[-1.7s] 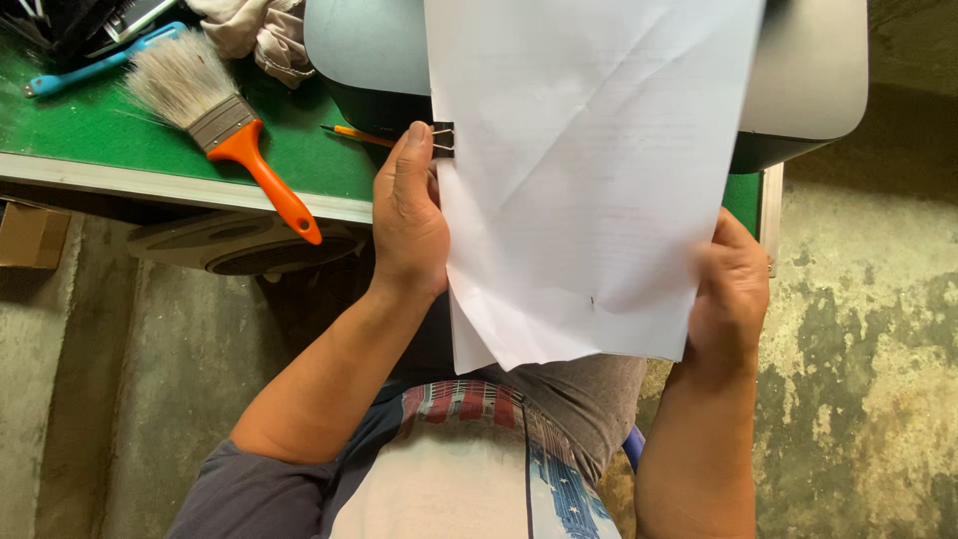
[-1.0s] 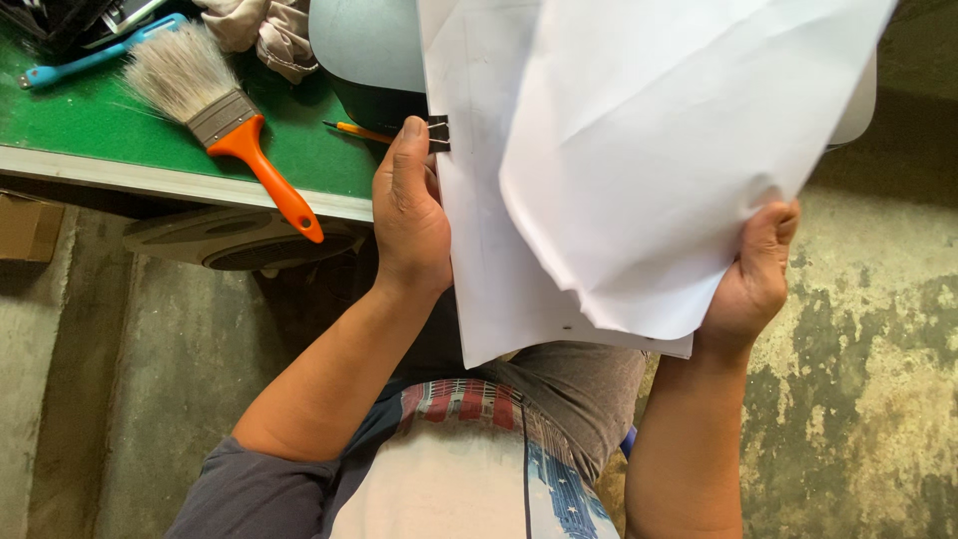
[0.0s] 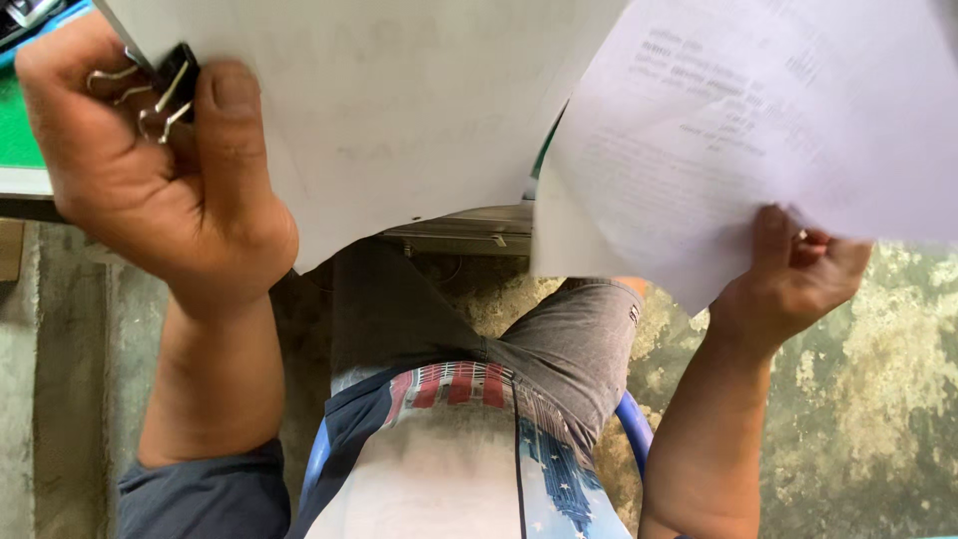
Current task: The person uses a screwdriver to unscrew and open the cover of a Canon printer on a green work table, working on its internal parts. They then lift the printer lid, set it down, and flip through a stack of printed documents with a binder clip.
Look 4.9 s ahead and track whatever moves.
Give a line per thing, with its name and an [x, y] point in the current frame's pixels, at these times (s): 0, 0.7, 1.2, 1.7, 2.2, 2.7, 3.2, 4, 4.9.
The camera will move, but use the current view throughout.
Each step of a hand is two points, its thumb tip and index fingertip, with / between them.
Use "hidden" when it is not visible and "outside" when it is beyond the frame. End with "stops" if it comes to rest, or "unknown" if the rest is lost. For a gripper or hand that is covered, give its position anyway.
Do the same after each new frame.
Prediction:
stack of printed documents: [389, 105] [233, 104] [230, 268] [61, 257] [252, 117] [496, 119] [651, 101] [706, 133] [550, 71]
creased white paper sheet: [741, 135] [548, 307] outside outside stops
black binder clip: [172, 82] outside outside outside outside [308, 104] [27, 111] [55, 85] [55, 85]
cover page with grenade logo: [389, 105] [233, 104] [260, 284] [103, 281] [278, 157] [496, 119] [652, 110] [706, 133] hidden
left hand: [233, 77]/[172, 61] [117, 183]/[26, 161] [79, 362]/[22, 351] outside [131, 256]/[77, 178] [280, 119]/[319, 129] [79, 120]/[115, 109] [482, 414]/[473, 294] [369, 140]/[375, 113]
right hand: [782, 209]/[810, 209] [694, 291]/[662, 275] outside outside [502, 224]/[498, 29] [593, 191]/[598, 154] [722, 228]/[738, 210] [600, 298]/[652, 242] [555, 284]/[542, 264]

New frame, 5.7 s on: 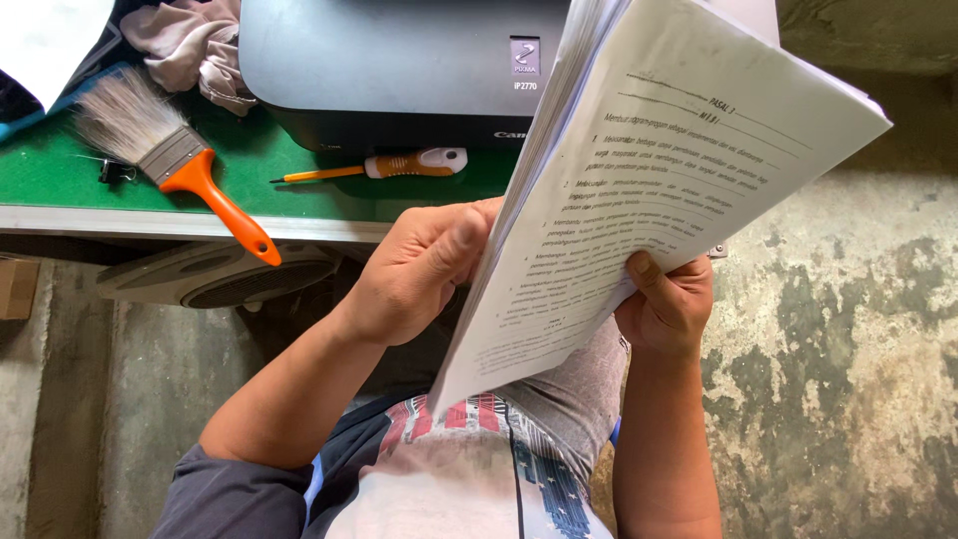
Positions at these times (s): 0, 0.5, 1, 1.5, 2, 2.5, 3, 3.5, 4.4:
stack of printed documents: [636, 187] [628, 186] [620, 183] [688, 95] [676, 109] [693, 91] [829, 82] [702, 80] [694, 68]
cover page with grenade logo: hidden hidden hidden hidden [492, 58] [451, 50] [492, 120] [661, 82] [677, 72]
left hand: [468, 222]/[533, 242] [472, 234]/[530, 242] [473, 206]/[477, 127] [501, 77]/[444, 21] [497, 84]/[428, 33] outside [310, 21]/[288, 25] [529, 34]/[479, 6] [558, 82]/[540, 48]
right hand: [642, 258]/[641, 229] [638, 258]/[634, 230] [635, 253]/[634, 230] [706, 159]/[711, 156] [710, 163]/[715, 155] [728, 160]/[723, 151] [725, 163]/[722, 161] [718, 163]/[748, 126] [680, 129]/[715, 110]

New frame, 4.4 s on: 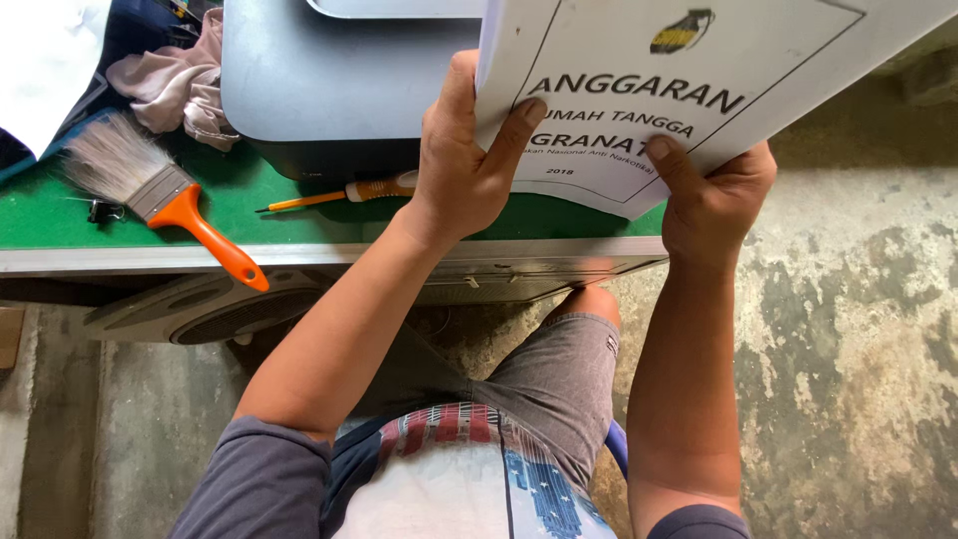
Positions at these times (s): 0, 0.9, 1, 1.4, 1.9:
cover page with grenade logo: [651, 87] [637, 102] [639, 98] [635, 105] [641, 98]
left hand: [539, 100]/[521, 68] [543, 88]/[510, 44] [543, 87]/[511, 44] [496, 81]/[483, 32] [502, 101]/[482, 81]

